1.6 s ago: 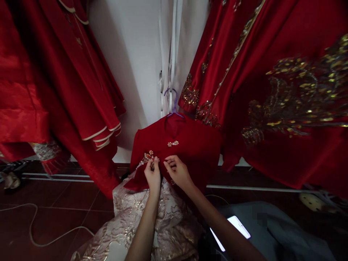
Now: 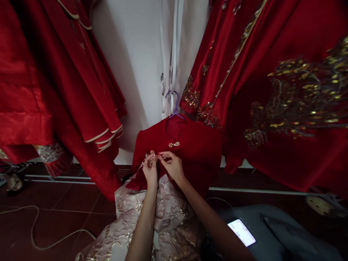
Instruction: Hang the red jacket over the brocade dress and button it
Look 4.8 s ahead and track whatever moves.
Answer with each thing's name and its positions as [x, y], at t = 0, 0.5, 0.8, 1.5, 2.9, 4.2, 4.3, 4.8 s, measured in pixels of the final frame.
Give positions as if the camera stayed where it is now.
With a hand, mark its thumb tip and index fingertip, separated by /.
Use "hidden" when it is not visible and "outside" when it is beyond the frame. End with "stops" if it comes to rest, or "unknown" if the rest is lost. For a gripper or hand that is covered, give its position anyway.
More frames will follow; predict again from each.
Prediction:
left hand: [155, 159]/[153, 155] [156, 158]/[154, 155] [156, 158]/[155, 156] [151, 186]/[147, 175] [161, 181]/[162, 176] [148, 183]/[148, 178] [153, 183]/[154, 179] [163, 183]/[162, 178]
right hand: [161, 158]/[160, 154] [161, 157]/[158, 154] [160, 156]/[158, 153] [179, 180]/[177, 177] [169, 181]/[171, 181] [171, 184]/[174, 183] [172, 184]/[174, 184] [170, 182]/[172, 178]

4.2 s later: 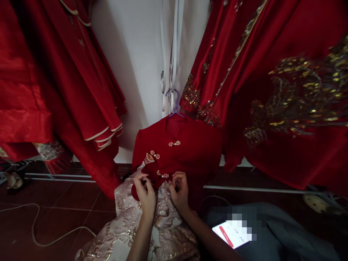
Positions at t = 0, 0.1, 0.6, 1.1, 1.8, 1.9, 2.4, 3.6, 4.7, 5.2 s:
red jacket with jeweled clasps: [175, 154] [175, 154] [175, 155] [175, 155] [177, 154] [177, 154] [178, 154] [181, 154] [163, 140] [142, 173]
pink brocade dress: [159, 217] [159, 217] [159, 217] [159, 217] [159, 217] [159, 217] [159, 217] [159, 217] [159, 217] [166, 199]
left hand: [148, 180]/[148, 175] [153, 181]/[154, 177] [163, 180]/[162, 176] [164, 180]/[162, 178] [164, 162]/[165, 166] [158, 155]/[159, 159] [157, 156]/[158, 155] [178, 145]/[178, 143] [135, 142]/[136, 143] [148, 131]/[148, 132]
right hand: [171, 182]/[174, 181] [172, 181]/[174, 181] [170, 180]/[172, 175] [170, 179]/[172, 176] [172, 179]/[175, 174] [174, 178]/[176, 174] [173, 179]/[174, 175] [175, 181]/[179, 178] [207, 133]/[214, 138] [206, 129]/[205, 130]

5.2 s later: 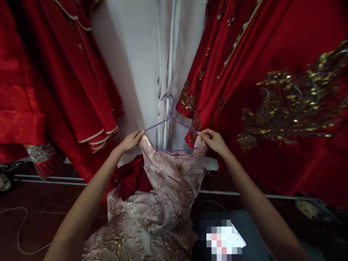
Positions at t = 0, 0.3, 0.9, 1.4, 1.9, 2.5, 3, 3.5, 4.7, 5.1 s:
red jacket with jeweled clasps: [130, 178] [130, 178] [130, 178] [130, 178] [130, 178] [130, 178] [130, 178] [130, 179] [137, 159] [137, 160]
left hand: [143, 135]/[143, 136] [139, 133]/[135, 141] [161, 154]/[161, 154] [166, 158]/[166, 159] [174, 162]/[175, 162] [136, 147]/[136, 149] [137, 141]/[138, 141] [130, 170]/[131, 165] [147, 129]/[147, 134] [145, 130]/[146, 135]
right hand: [199, 134]/[199, 136] [207, 133]/[207, 136] [203, 144]/[203, 144] [224, 137]/[224, 139] [205, 130]/[205, 131] [204, 128]/[205, 129] [203, 129]/[204, 131] [200, 130]/[201, 134] [176, 148]/[173, 149] [172, 149]/[170, 145]

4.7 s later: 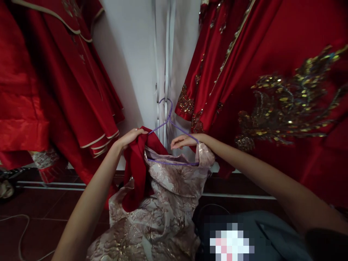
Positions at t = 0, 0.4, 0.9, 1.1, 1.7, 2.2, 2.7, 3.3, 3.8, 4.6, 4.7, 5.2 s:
red jacket with jeweled clasps: [137, 163] [138, 163] [150, 152] [152, 147] [166, 146] [168, 149] [172, 159] stops
left hand: [147, 133]/[148, 138] [146, 134]/[147, 139] [151, 135]/[149, 141] [150, 135]/[147, 141] [156, 138]/[156, 140] [150, 144]/[149, 141] [167, 161]/[164, 155] [165, 163]/[166, 160] [167, 162]/[168, 161] [168, 160]/[169, 161] [170, 162]/[171, 161] [141, 187]/[145, 173]
right hand: [176, 151]/[174, 152] [172, 152]/[171, 148] [195, 130]/[194, 126] [213, 129]/[212, 125] [204, 130]/[204, 138] [172, 154]/[175, 149] [173, 160]/[174, 154] [171, 159]/[170, 155] [172, 159]/[169, 152] [170, 159]/[168, 151] [170, 157]/[169, 151] [178, 191]/[182, 169]

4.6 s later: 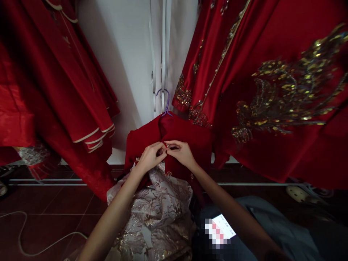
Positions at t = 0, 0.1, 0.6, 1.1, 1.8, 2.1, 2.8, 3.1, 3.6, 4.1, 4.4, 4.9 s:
left hand: [165, 153]/[166, 153] [167, 154]/[168, 153] [139, 180]/[142, 165] [142, 170]/[143, 171] [169, 172]/[168, 165] [158, 171]/[160, 167] [148, 158]/[149, 154] [151, 159]/[152, 155] [151, 162]/[149, 155] stops
right hand: [167, 151]/[165, 144] [167, 149]/[166, 144] [175, 182]/[179, 161] [195, 167]/[195, 171] [177, 160]/[184, 164] [158, 159]/[160, 161] [154, 161]/[155, 152] [152, 160]/[151, 154] [154, 158]/[154, 157] [158, 159]/[158, 157] [153, 159]/[153, 157] [153, 157]/[152, 157]

